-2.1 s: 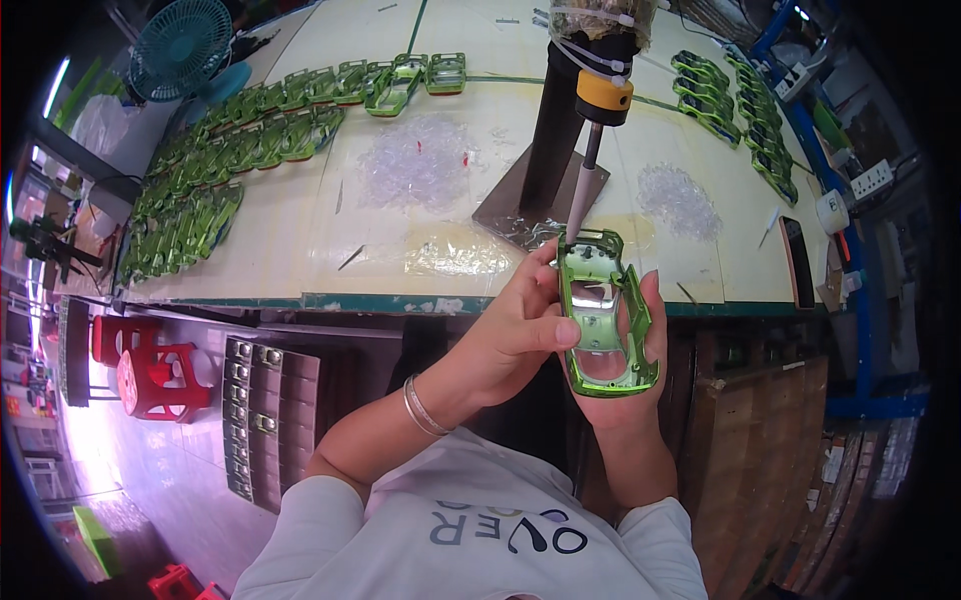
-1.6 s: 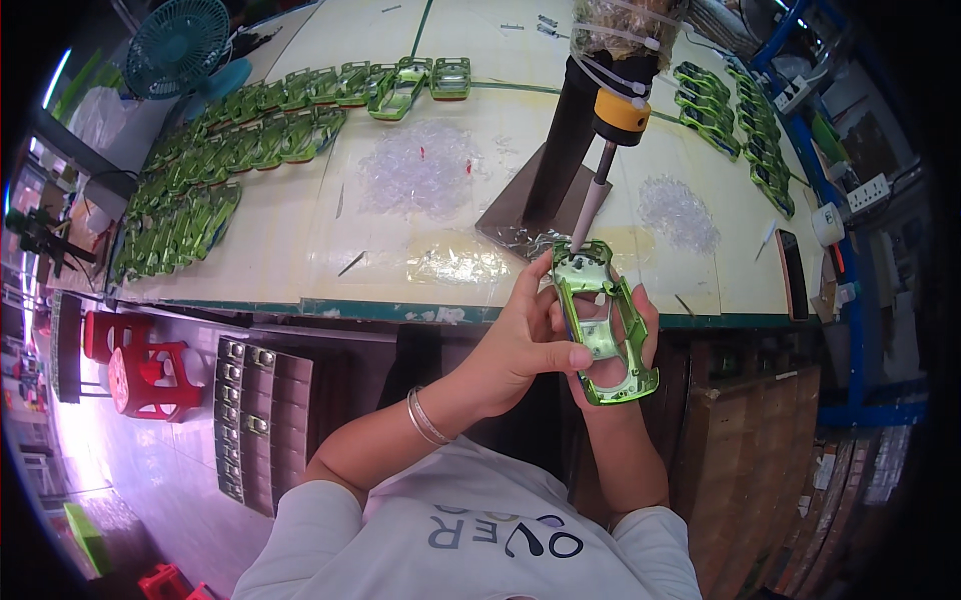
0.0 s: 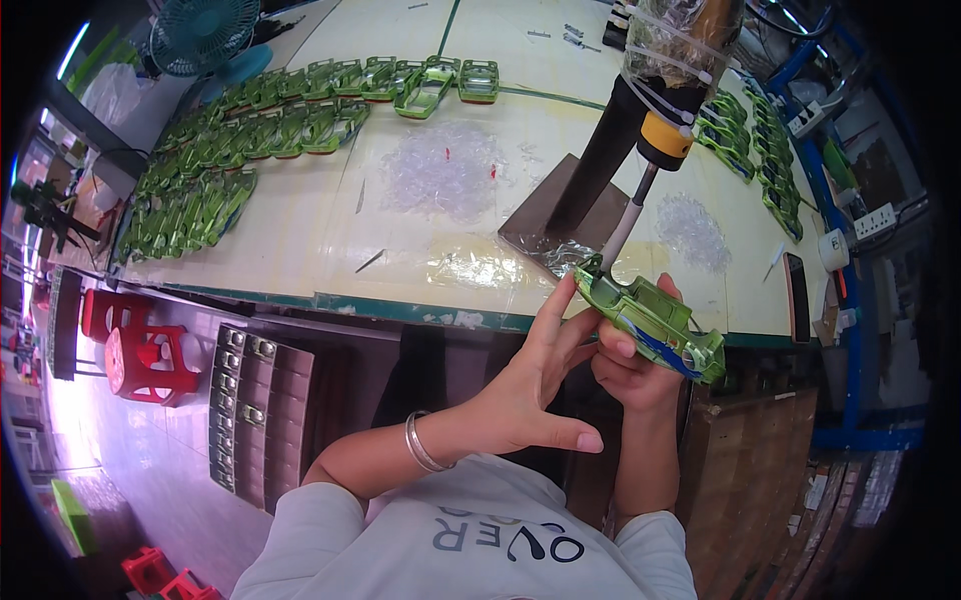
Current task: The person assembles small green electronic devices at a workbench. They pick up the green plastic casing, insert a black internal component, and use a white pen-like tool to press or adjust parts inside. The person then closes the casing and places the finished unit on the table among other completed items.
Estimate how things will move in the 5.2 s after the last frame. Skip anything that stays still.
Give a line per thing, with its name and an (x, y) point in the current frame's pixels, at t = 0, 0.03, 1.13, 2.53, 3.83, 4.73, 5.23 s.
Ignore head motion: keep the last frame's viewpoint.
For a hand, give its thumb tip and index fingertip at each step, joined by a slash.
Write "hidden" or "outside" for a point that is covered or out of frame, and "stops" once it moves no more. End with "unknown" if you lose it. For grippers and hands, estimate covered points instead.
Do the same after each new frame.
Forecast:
green toy car shell: (649, 319) (648, 319) (722, 158) (727, 132) stops
green toy car shell: (230, 202) (230, 202) (230, 202) (439, 368) (522, 426) (554, 428) (555, 427)
left hand: (599, 447)/(569, 270) (598, 445)/(568, 270) (428, 351)/(433, 339) (392, 382)/(392, 377) (445, 352)/(456, 338) (512, 441)/(541, 420) (518, 441)/(540, 416)
right hand: (666, 277)/(604, 282) (666, 276)/(606, 283) (719, 181)/(721, 158) (447, 428)/(475, 349) (517, 442)/(511, 383) (532, 446)/(567, 377) (533, 452)/(563, 381)

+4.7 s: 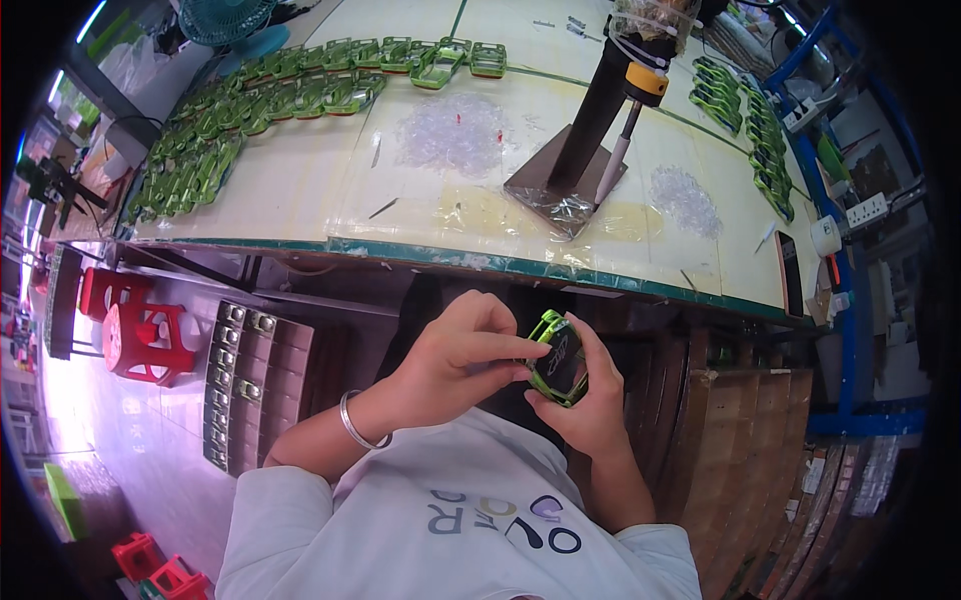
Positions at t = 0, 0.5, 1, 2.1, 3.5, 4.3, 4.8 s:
green toy car shell: (559, 358) (561, 358) (560, 357) (529, 377) (529, 378) (530, 375) (535, 359)
small clear plastic part: hidden hidden hidden (706, 238) (570, 345) (561, 341) hidden
left hand: (517, 376)/(546, 349) (523, 377)/(545, 346) (521, 376)/(548, 346) (498, 350)/(517, 358) (527, 361)/(536, 371) (538, 375)/(538, 378) (528, 356)/(548, 354)
right hand: (535, 393)/(569, 317) (536, 399)/(565, 323) (540, 397)/(566, 325) (707, 244)/(709, 244) (601, 336)/(593, 318) (572, 363)/(569, 345) (517, 402)/(565, 327)

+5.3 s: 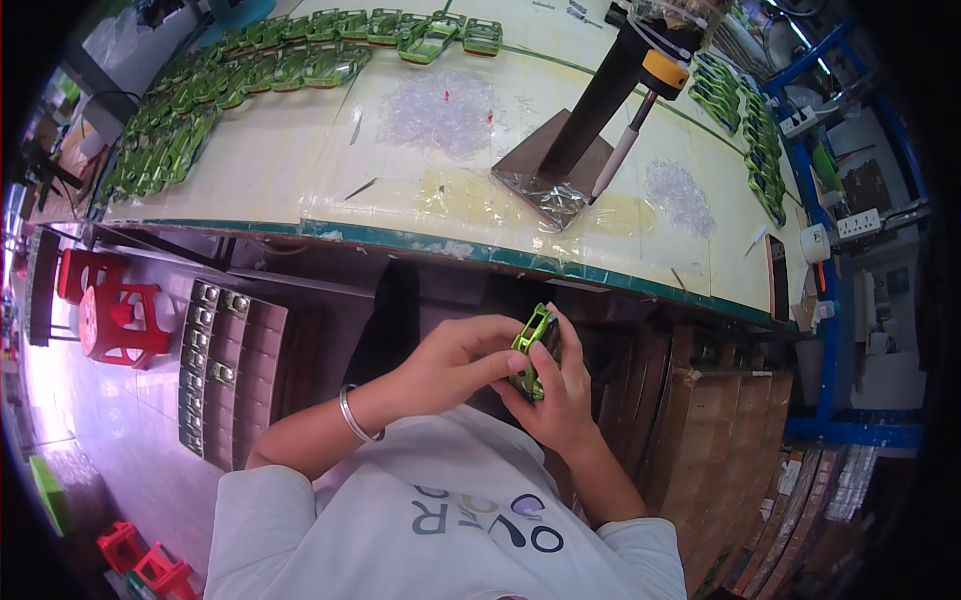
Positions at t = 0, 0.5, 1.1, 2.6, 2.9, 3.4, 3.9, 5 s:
green toy car shell: (535, 352) (546, 375) (600, 275) (615, 271) (609, 264) (630, 258) (637, 257) (618, 282)
left hand: (523, 366)/(533, 335) (528, 377)/(555, 299) (588, 300)/(570, 206) (606, 275)/(575, 208) (591, 304)/(548, 208) (597, 354)/(556, 203) (605, 366)/(562, 202) (580, 360)/(550, 236)
right hand: (498, 384)/(528, 343) (548, 397)/(577, 309) (647, 252)/(583, 215) (663, 254)/(588, 235) (646, 239)/(587, 233) (651, 232)/(607, 227) (655, 230)/(609, 221) (641, 258)/(590, 252)

